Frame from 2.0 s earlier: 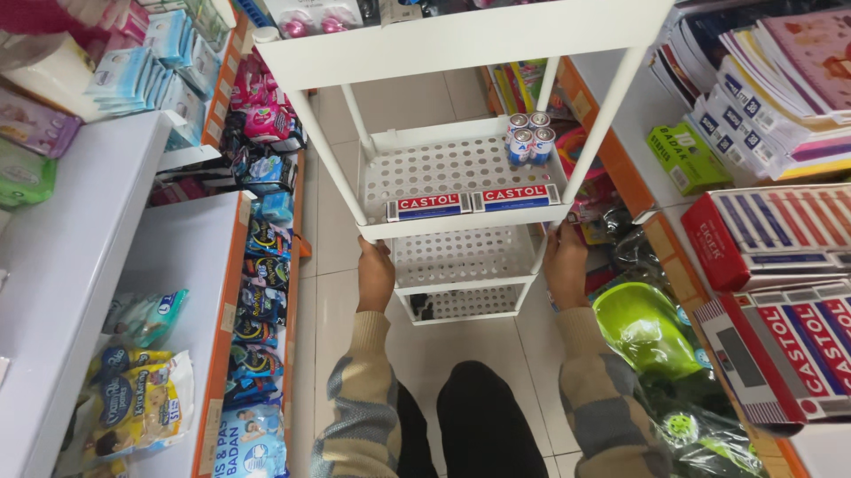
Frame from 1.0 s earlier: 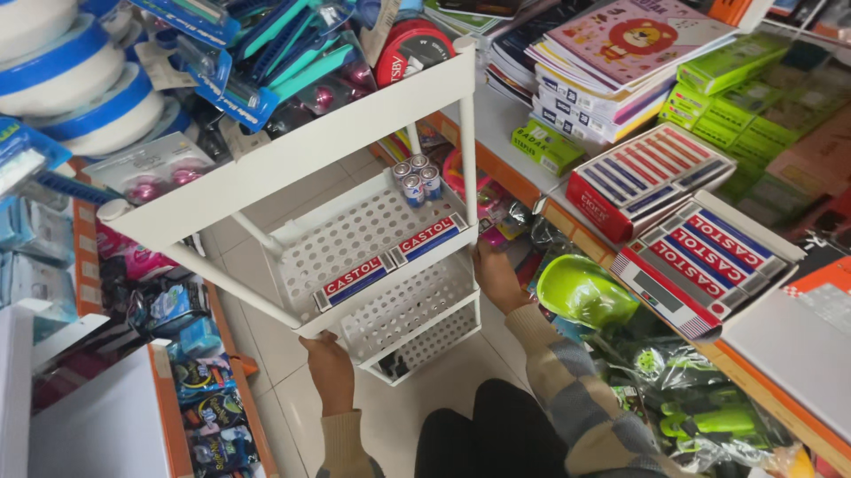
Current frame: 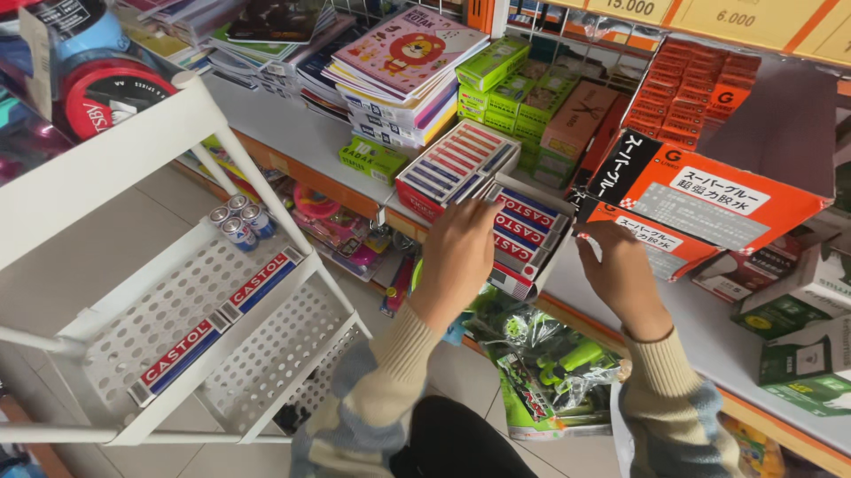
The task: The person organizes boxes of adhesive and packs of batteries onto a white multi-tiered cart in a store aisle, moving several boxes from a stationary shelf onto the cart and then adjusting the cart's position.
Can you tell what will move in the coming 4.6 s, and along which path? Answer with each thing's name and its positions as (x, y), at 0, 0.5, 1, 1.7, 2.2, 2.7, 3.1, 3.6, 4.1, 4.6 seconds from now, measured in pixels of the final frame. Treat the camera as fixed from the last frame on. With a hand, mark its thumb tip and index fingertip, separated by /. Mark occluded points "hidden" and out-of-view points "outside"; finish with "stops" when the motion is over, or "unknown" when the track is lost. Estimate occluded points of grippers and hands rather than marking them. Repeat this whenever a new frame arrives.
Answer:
red and blue Castol glue box: (527, 212) (527, 212) (530, 212) (530, 207) (524, 204) (414, 242) (305, 279) (250, 279) stops
left hand: (488, 226)/(501, 206) (495, 203)/(491, 203) (502, 199)/(498, 208) (498, 185)/(487, 174) (502, 172)/(502, 163) (437, 278)/(393, 230) (297, 328)/(256, 308) (237, 316)/(203, 307) (241, 314)/(210, 304) (233, 319)/(186, 305)
right hand: (580, 242)/(573, 230) (555, 230)/(568, 221) (547, 227)/(558, 218) (563, 220)/(563, 216) (543, 214)/(546, 191) (428, 240)/(439, 192) (327, 268)/(348, 235) (295, 263)/(292, 245) (287, 263)/(292, 248) (300, 276)/(307, 260)

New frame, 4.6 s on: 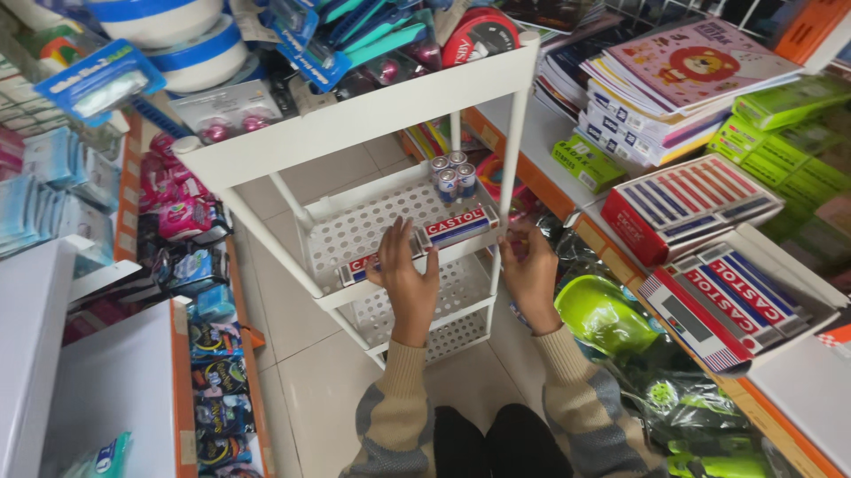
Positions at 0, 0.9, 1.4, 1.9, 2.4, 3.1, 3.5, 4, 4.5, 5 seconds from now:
red and blue Castol glue box: (745, 289) (745, 289) (748, 291) (748, 282) (772, 261) (524, 259) (405, 256) (381, 261) stops
left hand: (435, 250)/(413, 224) (712, 265)/(731, 257) (706, 269)/(707, 262) (710, 260)/(728, 231) (737, 319)/(730, 260) (490, 297)/(470, 263) (377, 290)/(356, 272) (348, 290)/(332, 271) (345, 286)/(332, 269) (370, 283)/(347, 267)
right hand: (498, 240)/(510, 229) (785, 308)/(776, 290) (754, 305)/(756, 291) (759, 298)/(770, 281) (758, 273)/(841, 248) (562, 257)/(581, 247) (451, 258)/(460, 246) (405, 260)/(417, 256) (405, 262)/(405, 251) (430, 268)/(425, 251)

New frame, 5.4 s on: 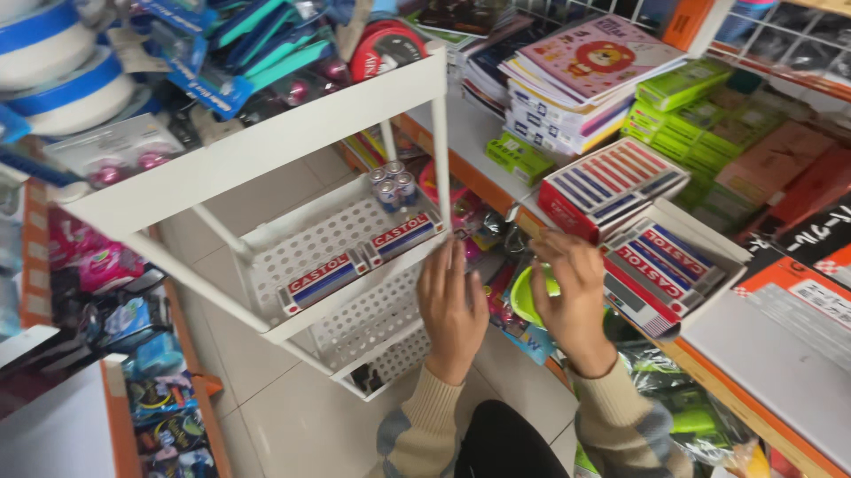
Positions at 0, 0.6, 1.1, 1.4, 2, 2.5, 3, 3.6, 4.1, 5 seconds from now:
red and blue Castol glue box: (652, 271) (652, 271) (653, 272) (654, 272) (673, 232) (678, 218) (748, 243) (789, 240) (628, 256) (404, 290)
red and blue Castol glue box: (673, 252) (673, 252) (673, 252) (673, 252) (641, 219) (620, 225) (629, 233) (660, 256) (522, 275) (374, 337)
left hand: (472, 272)/(463, 243) (621, 244)/(643, 227) (617, 253)/(621, 242) (621, 256)/(624, 243) (647, 254)/(633, 205) (585, 242)/(604, 228) (631, 299)/(630, 284) (641, 254)/(651, 240) (507, 280)/(506, 259) (367, 346)/(348, 324)
right hand: (538, 264)/(532, 254) (712, 265)/(705, 252) (671, 281)/(668, 271) (659, 277)/(662, 267) (664, 248)/(693, 211) (669, 232)/(716, 197) (735, 255)/(772, 237) (768, 254)/(799, 256) (625, 258)/(689, 244) (433, 291)/(447, 257)

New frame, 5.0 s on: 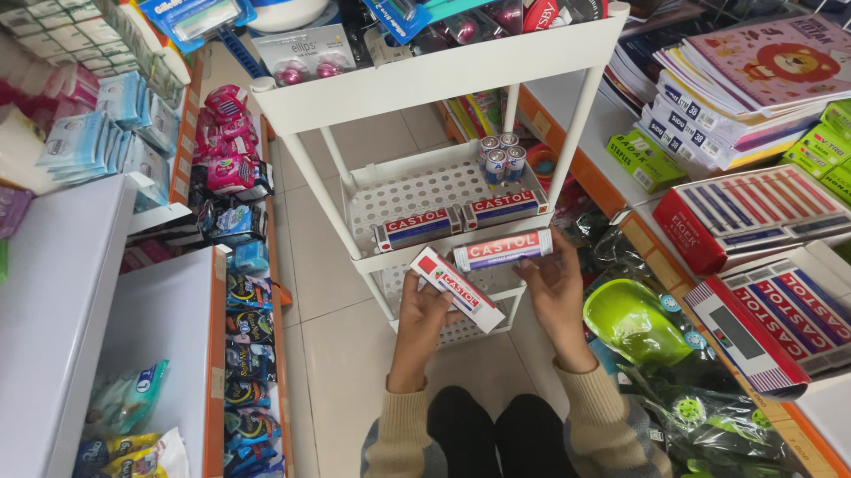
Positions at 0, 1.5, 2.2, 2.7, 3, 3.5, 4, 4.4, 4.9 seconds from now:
red and blue Castol glue box: (503, 250) (508, 191) stops
red and blue Castol glue box: (456, 288) (474, 220) (472, 221) (466, 222) (432, 212) (413, 210) (415, 216) stops
left hand: (447, 294)/(433, 270) (475, 219)/(461, 201) (474, 216)/(460, 198) (462, 224)/(449, 207) (427, 217)/(399, 201) (395, 228)/(362, 212) (391, 240)/(367, 224) (332, 278)/(338, 255) (343, 282)/(338, 250)
right hand: (523, 263)/(547, 234) (526, 215)/(541, 191) (515, 218)/(529, 190) (536, 225)/(545, 202) (464, 244)/(470, 211) (452, 219)/(441, 198) (452, 226)/(443, 211) (453, 231)/(442, 201) (447, 220)/(438, 210)

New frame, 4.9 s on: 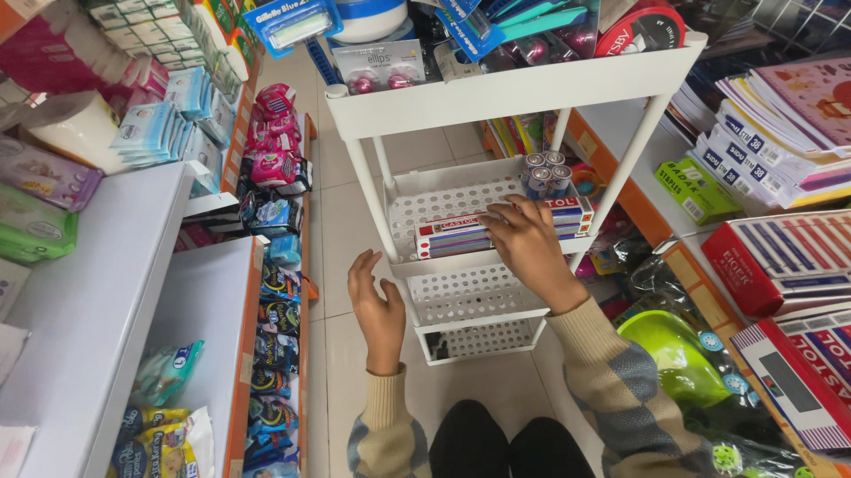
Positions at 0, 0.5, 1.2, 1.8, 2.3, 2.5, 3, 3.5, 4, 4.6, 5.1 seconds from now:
white multi-tiered cart: (488, 207) (488, 207) (490, 210) (498, 218) (504, 223) (505, 223) (504, 223) (498, 226) (477, 235) (448, 238) (447, 240)
red and blue Castol glue box: (560, 207) (560, 207) (550, 211) (558, 201) (578, 196) (578, 198) (576, 197) (563, 198) (538, 193) (504, 184) (495, 195)
red and blue Castol glue box: (457, 226) (459, 226) (463, 230) (477, 239) (504, 244) (503, 245) (507, 244) (505, 242) (497, 241) (491, 229) (500, 229)
left hand: (380, 284)/(379, 252) (406, 300)/(404, 277) (407, 301)/(408, 288) (425, 321)/(425, 308) (450, 336)/(455, 322) (412, 309)/(416, 291) (399, 224)/(402, 213) (397, 229)/(401, 237) (381, 248)/(384, 242) (372, 269)/(370, 264) (395, 283)/(386, 285)
right hand: (489, 233)/(481, 222) (564, 233)/(591, 206) (582, 260)/(585, 246) (588, 246)/(587, 234) (603, 236)/(595, 228) (601, 236)/(602, 222) (486, 325)/(506, 294) (448, 330)/(493, 290) (445, 329)/(491, 295) (455, 331)/(490, 287) (492, 325)/(509, 277)

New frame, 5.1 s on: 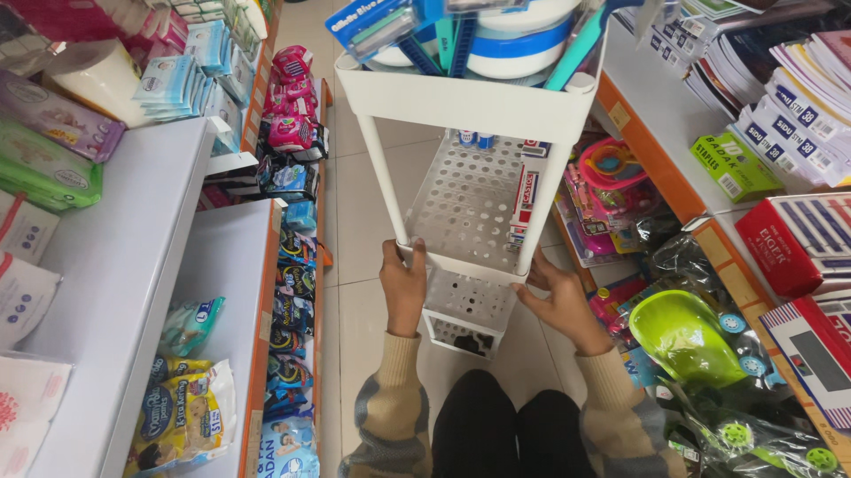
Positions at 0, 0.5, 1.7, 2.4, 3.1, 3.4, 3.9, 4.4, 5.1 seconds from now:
white multi-tiered cart: (476, 199) (503, 197) (518, 193) (522, 188) (519, 200) (505, 201) (499, 202) (488, 209) (496, 216)
red and blue Castol glue box: (535, 147) (547, 130) (546, 127) hidden hidden hidden (474, 121) (462, 137) (445, 150)
red and blue Castol glue box: (527, 194) (554, 180) (565, 170) (567, 173) (565, 176) (566, 171) (534, 163) (538, 167) (530, 157)
left hand: (418, 244)/(408, 247) (459, 256)/(439, 252) (421, 220)/(431, 213) (455, 141)/(447, 153) (443, 164)/(453, 175) (437, 175)/(435, 185) (436, 203)/(431, 214) (445, 230)/(432, 242) (459, 246)/(439, 259)
right hand: (513, 289)/(533, 243) (555, 274)/(551, 249) (568, 255)/(574, 232) (573, 255)/(604, 234) (575, 248)/(594, 233) (586, 230)/(597, 215) (597, 211)/(601, 190) (612, 189)/(599, 179) (584, 177)/(570, 189)

